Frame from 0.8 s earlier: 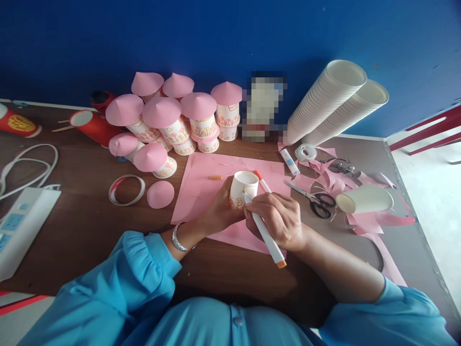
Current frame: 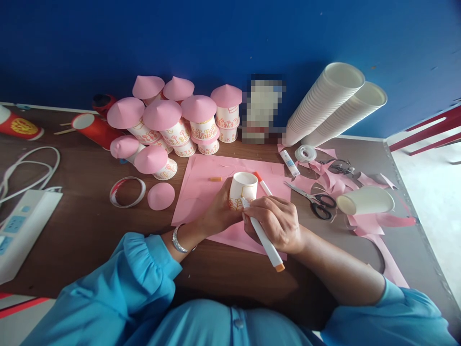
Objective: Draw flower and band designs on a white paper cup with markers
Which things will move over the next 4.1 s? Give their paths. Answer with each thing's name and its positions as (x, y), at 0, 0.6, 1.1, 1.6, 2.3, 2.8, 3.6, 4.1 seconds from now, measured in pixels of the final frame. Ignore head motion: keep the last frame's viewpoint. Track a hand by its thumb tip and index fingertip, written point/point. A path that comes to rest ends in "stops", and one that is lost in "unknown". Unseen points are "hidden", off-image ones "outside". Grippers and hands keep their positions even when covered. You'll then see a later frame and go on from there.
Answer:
white marker with orange end: (264, 235) (266, 233) (271, 229) (278, 229) (281, 227) (294, 224) (273, 225) (266, 226)
left hand: (255, 212)/(248, 184) (256, 209)/(244, 184) (253, 206)/(244, 190) (251, 209)/(247, 193) (247, 208)/(249, 196) (248, 207)/(249, 193) (254, 203)/(243, 185) (258, 208)/(247, 183)
right hand: (248, 212)/(245, 217) (250, 210)/(247, 212) (252, 206)/(251, 209) (258, 203)/(256, 208) (260, 202)/(257, 206) (265, 202)/(264, 201) (258, 223)/(250, 201) (251, 215)/(248, 208)

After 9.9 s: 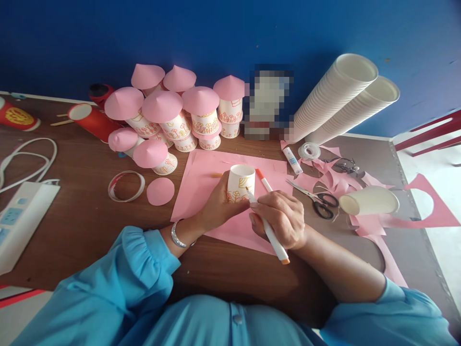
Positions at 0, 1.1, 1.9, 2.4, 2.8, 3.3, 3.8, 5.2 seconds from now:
right hand: (253, 213)/(249, 210) (251, 207)/(248, 208) (257, 203)/(254, 201) (255, 203)/(252, 204) (250, 207)/(247, 209) (257, 204)/(254, 202) stops

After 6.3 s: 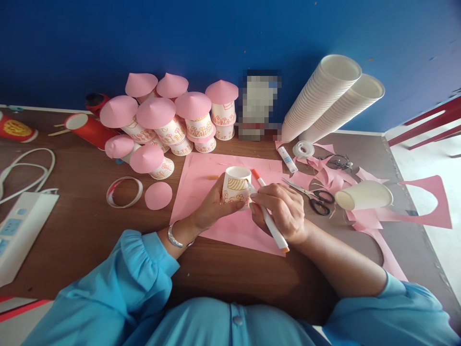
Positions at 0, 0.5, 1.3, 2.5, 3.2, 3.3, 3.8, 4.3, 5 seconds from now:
white marker with orange end: (269, 221) (265, 225) (269, 219) (271, 217) (265, 224) (266, 225) (279, 207) (267, 228) (269, 220)
right hand: (253, 201)/(250, 200) (250, 206)/(246, 207) (255, 200)/(250, 200) (256, 197)/(252, 199) (252, 203)/(248, 207) (253, 205)/(248, 207) (262, 195)/(263, 188) (251, 208)/(244, 210) (253, 209)/(249, 201)

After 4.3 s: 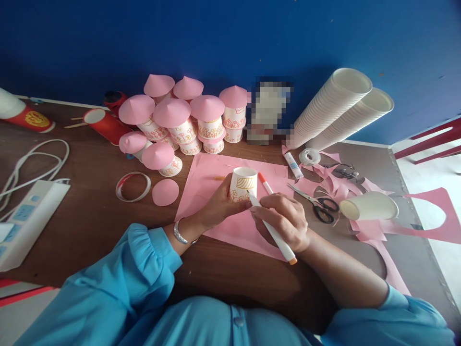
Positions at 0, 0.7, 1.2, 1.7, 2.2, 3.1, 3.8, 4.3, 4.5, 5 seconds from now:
white marker with orange end: (273, 230) (276, 222) (278, 205) (276, 208) (279, 213) (279, 220) (285, 213) (283, 189) (282, 186) (286, 204)
left hand: (257, 202)/(248, 182) (255, 200)/(247, 180) (248, 196)/(246, 177) (259, 207)/(247, 179) (252, 200)/(237, 173) (247, 197)/(236, 172) (246, 195)/(233, 172) (250, 200)/(246, 179) (252, 204)/(257, 188) (256, 203)/(251, 186)
right hand: (257, 210)/(252, 211) (260, 211)/(258, 202) (264, 205)/(262, 189) (263, 209)/(262, 191) (265, 209)/(265, 195) (262, 205)/(258, 201) (269, 200)/(264, 194) (265, 190)/(268, 175) (268, 186)/(267, 173) (273, 205)/(266, 184)

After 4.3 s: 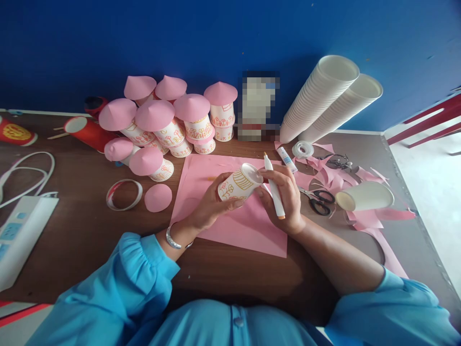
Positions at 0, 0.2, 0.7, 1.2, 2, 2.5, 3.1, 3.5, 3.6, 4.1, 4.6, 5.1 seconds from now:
white marker with orange end: (274, 186) (274, 183) (278, 202) (269, 218) (275, 214) (279, 212) (283, 201) (279, 213) (278, 213) stops
left hand: (243, 200)/(238, 178) (245, 204)/(250, 187) (249, 202)/(244, 185) (251, 202)/(242, 187) (248, 197)/(242, 188) (247, 199)/(242, 188) (253, 200)/(250, 187) (252, 200)/(244, 189) (252, 200)/(243, 189) (252, 201)/(243, 188) (249, 203)/(245, 184) (247, 201)/(241, 189)
right hand: (258, 189)/(258, 173) (260, 185)/(258, 171) (265, 204)/(256, 183) (254, 217)/(249, 205) (259, 205)/(255, 202) (260, 203)/(260, 204) (262, 196)/(262, 192) (259, 204)/(258, 202) (259, 203)/(258, 202) (257, 201)/(253, 202) stops

